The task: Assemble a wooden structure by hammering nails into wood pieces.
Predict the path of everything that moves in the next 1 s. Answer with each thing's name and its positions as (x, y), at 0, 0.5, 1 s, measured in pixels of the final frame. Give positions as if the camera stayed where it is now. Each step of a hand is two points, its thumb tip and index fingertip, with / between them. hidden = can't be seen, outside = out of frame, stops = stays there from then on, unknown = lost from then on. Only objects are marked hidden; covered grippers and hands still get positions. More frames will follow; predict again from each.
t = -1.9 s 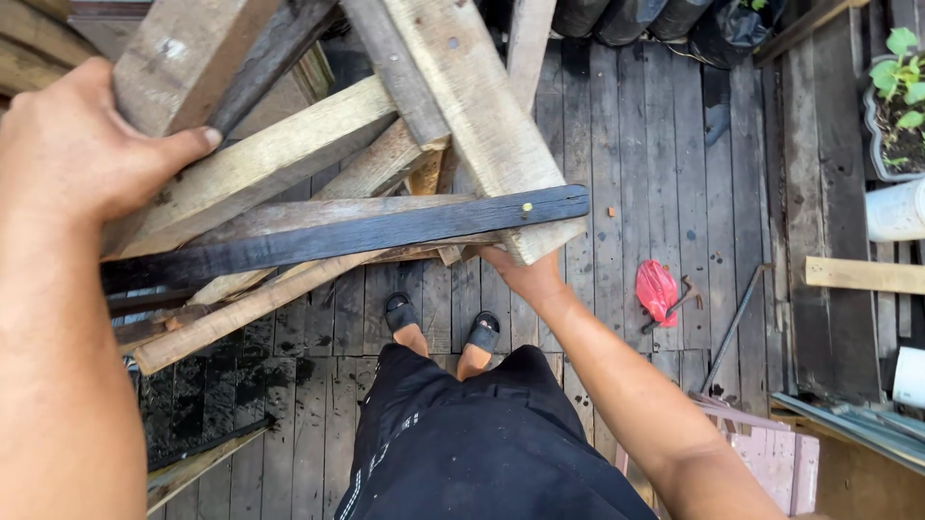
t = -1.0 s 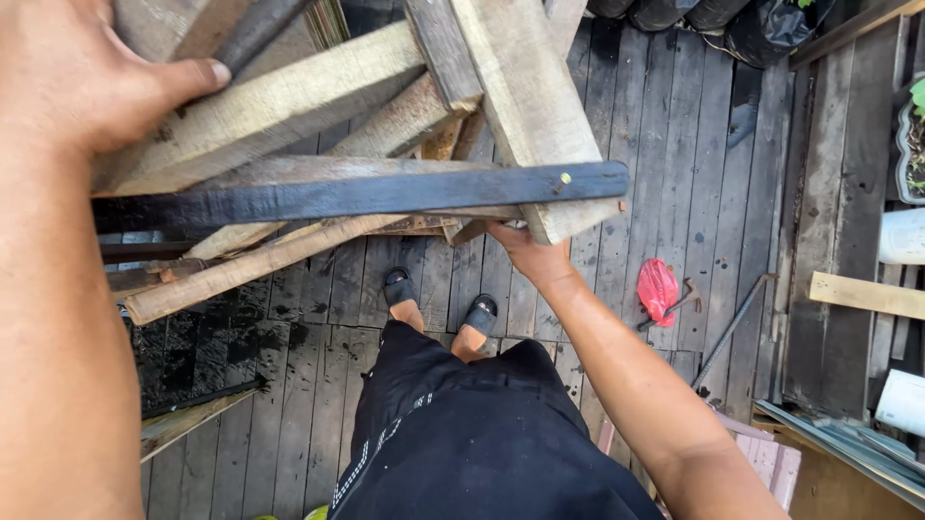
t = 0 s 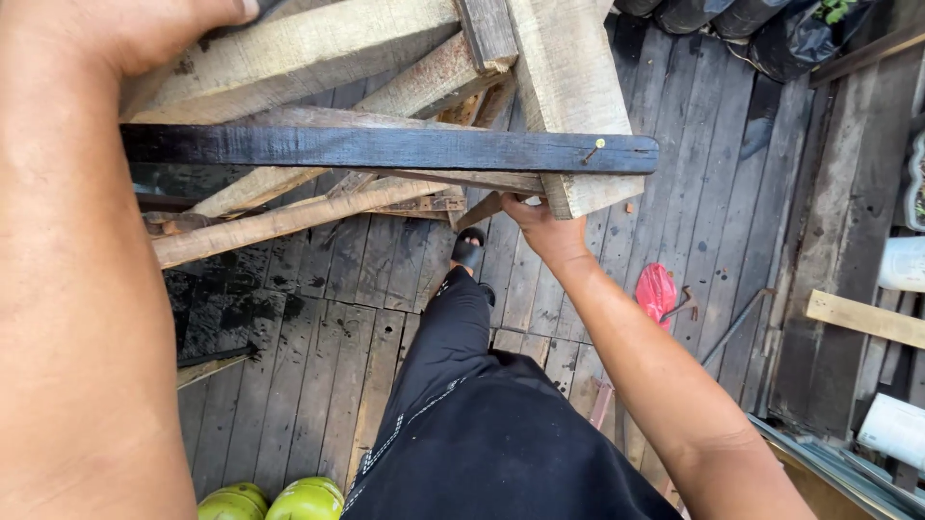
black wooden slat with nail: (340, 147) (332, 160) (220, 174)
wooden frame structure: (332, 61) (331, 64) (284, 83)
left hand: (242, 16)/(199, 6) (239, 26)/outside (495, 174)/outside

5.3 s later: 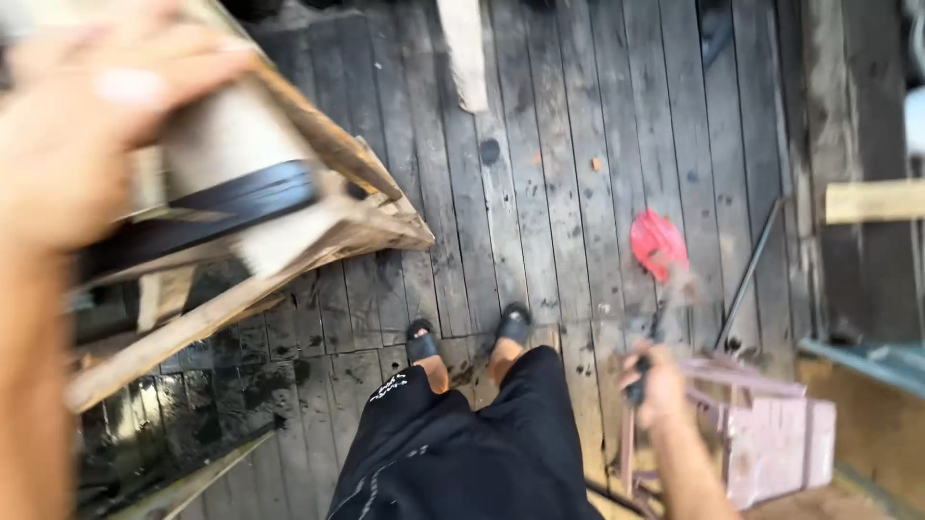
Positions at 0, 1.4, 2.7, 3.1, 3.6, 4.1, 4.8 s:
claw hammer with black grip: (656, 329) (506, 150) (343, 118) (343, 142) (378, 165) (499, 298) (544, 321)
black wooden slat with nail: (159, 231) outside outside outside (46, 315) (16, 325) outside
wooden frame structure: (188, 188) (32, 239) stops
left hand: (176, 111)/(237, 66) (200, 192)/(221, 64) (179, 241)/(228, 124) (171, 261)/(227, 116) (187, 296)/(233, 162) (197, 282)/(265, 158) (224, 280)/(277, 158)
right hand: (643, 352)/(641, 353) (487, 305)/(504, 253) (317, 251)/(337, 210) (335, 251)/(326, 235) (369, 277)/(358, 275) (487, 378)/(477, 369) (539, 387)/(538, 366)

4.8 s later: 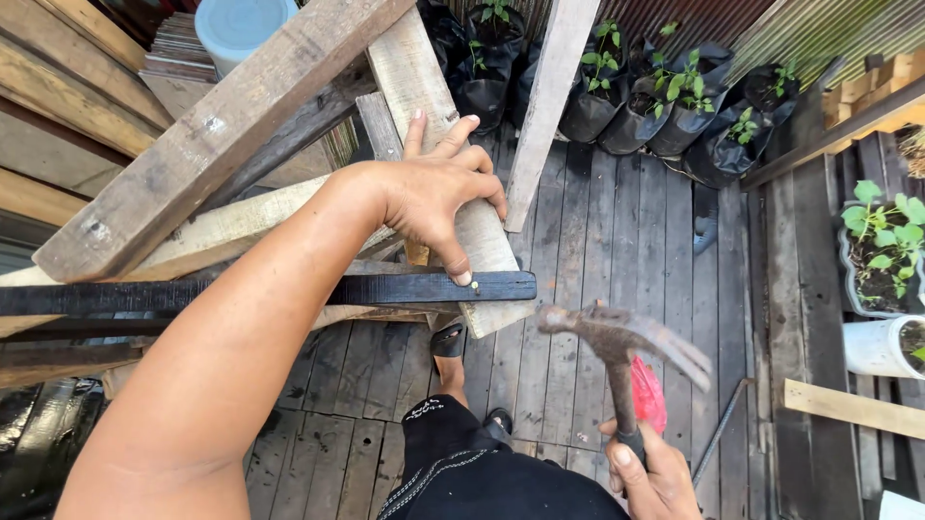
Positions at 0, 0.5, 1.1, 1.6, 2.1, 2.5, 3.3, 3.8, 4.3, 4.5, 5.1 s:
claw hammer with black grip: (622, 390) (646, 354) (622, 345) (623, 356) (621, 365) (613, 361) (607, 363) (588, 353) (573, 291) (568, 244) (553, 216)
black wooden slat with nail: (181, 296) (176, 295) (194, 287) (339, 266) (320, 284) (311, 297) (322, 289) (320, 297) (317, 294) (319, 295) (309, 296)
left hand: (453, 288)/(498, 218) (446, 289)/(496, 216) (452, 278)/(499, 214) (434, 269)/(489, 201) (409, 276)/(464, 200) (412, 293)/(469, 202) (419, 303)/(474, 204) (421, 312)/(483, 211) (410, 312)/(483, 210) (411, 313)/(483, 207) (409, 311)/(477, 213)
right hand: (616, 445)/(608, 431) (612, 426)/(607, 407) (600, 417)/(593, 402) (597, 426)/(594, 412) (595, 435)/(593, 420) (592, 429)/(590, 415) (589, 430)/(585, 416) (576, 426)/(573, 411) (530, 377)/(541, 342) (512, 345)/(530, 302) (515, 300)/(520, 276)

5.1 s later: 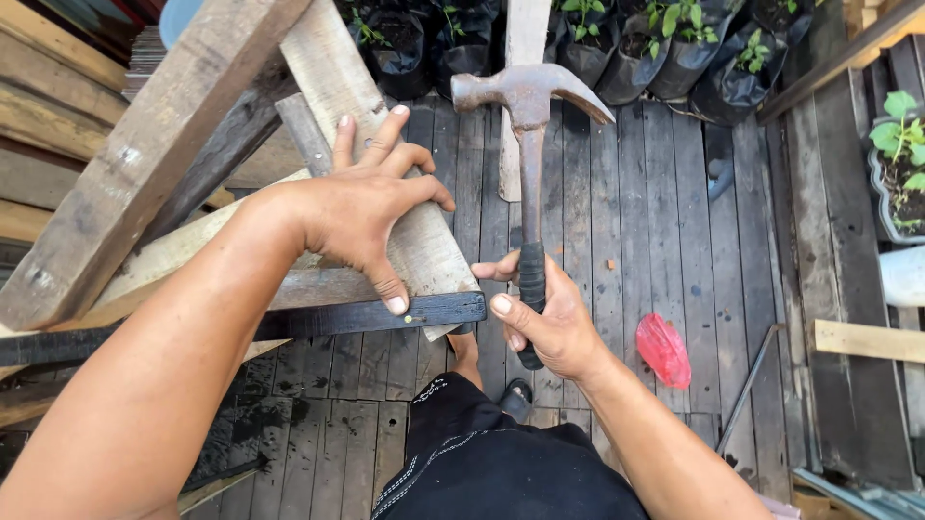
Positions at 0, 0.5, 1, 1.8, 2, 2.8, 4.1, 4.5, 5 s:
claw hammer with black grip: (530, 202) (536, 205) (536, 209) (628, 295) (652, 328) (631, 318) (644, 314) (733, 283) (561, 185)
black wooden slat with nail: (275, 325) (273, 327) (279, 319) (125, 348) (119, 350) (131, 346) (147, 351) (142, 336) (157, 333)
left hand: (385, 325)/(450, 208) (384, 330)/(450, 210) (393, 323)/(453, 206) (401, 319)/(450, 214) (403, 318)/(450, 209) (402, 318)/(452, 202) (405, 323)/(454, 207) (408, 317)/(451, 199) (404, 314)/(451, 200)
right hand: (499, 300)/(503, 271) (490, 318)/(503, 274) (489, 315)/(502, 270) (648, 379)/(642, 361) (693, 404)/(697, 372) (708, 406)/(720, 353) (722, 399)/(732, 344) (795, 371)/(793, 322) (535, 332)/(559, 271)

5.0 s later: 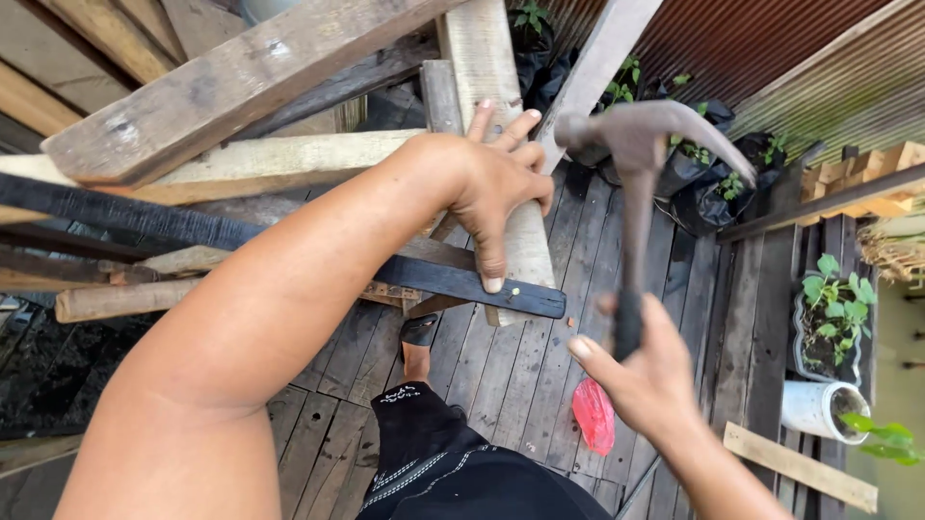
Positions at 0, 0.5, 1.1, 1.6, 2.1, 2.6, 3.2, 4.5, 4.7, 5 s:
claw hammer with black grip: (636, 231) (592, 238) (596, 186) (590, 199) (578, 202) (576, 207) (571, 210) stops
black wooden slat with nail: (238, 235) (368, 270) (319, 245) (299, 233) (288, 240) (289, 244) (291, 252) (285, 249) (276, 255) (275, 249)
left hand: (477, 294)/(536, 212) (474, 295)/(541, 217) (494, 283)/(549, 204) (453, 322)/(439, 310) (478, 294)/(417, 273) (480, 279)/(459, 247) (498, 279)/(478, 247) (478, 318)/(429, 284) (472, 302)/(430, 277) (494, 284)/(440, 254)
right hand: (574, 349)/(606, 304) (556, 331)/(557, 294) (576, 275)/(569, 248) (560, 271)/(559, 254) (551, 274)/(551, 257) (552, 278)/(550, 260) (557, 297)/(545, 264) stops

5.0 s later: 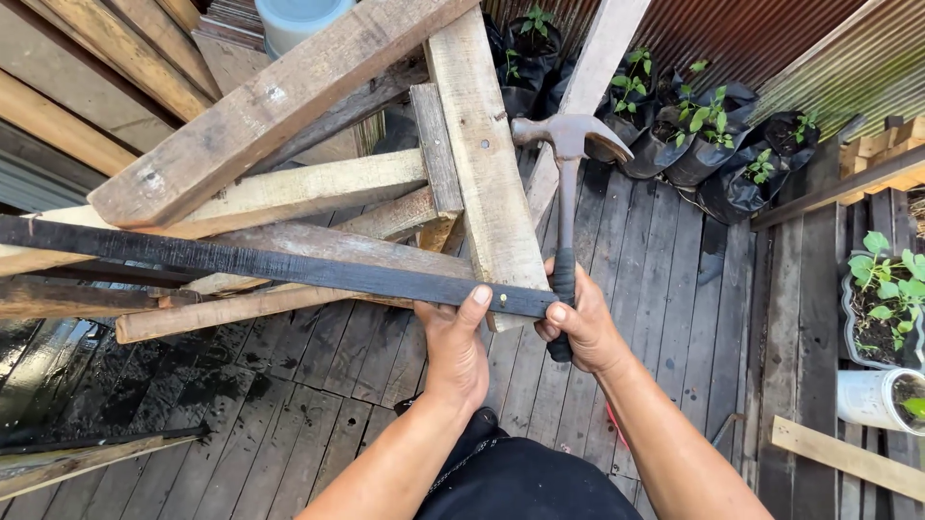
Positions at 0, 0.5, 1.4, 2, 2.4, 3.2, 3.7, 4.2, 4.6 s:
claw hammer with black grip: (567, 224) (567, 220) (565, 217) (695, 287) (692, 339) (772, 302) (709, 286) (625, 309) (678, 272)
black wooden slat with nail: (272, 266) (278, 262) (280, 262) (248, 249) (247, 247) (235, 239) (236, 233) (242, 235) (245, 230)
left hand: (485, 296)/(437, 266) (441, 307)/(418, 289) (473, 284)/(440, 257) (469, 280)/(432, 250) (470, 277)/(430, 253) (460, 267)/(426, 250) (457, 264)/(424, 248) (459, 263)/(427, 247) (465, 260)/(429, 248)
right hand: (551, 305)/(541, 276) (550, 301)/(539, 273) (546, 300)/(536, 270) (724, 382)/(722, 356) (721, 426)/(741, 384) (752, 422)/(769, 384) (714, 383)/(732, 348) (702, 408)/(721, 379) (718, 373)/(738, 343)

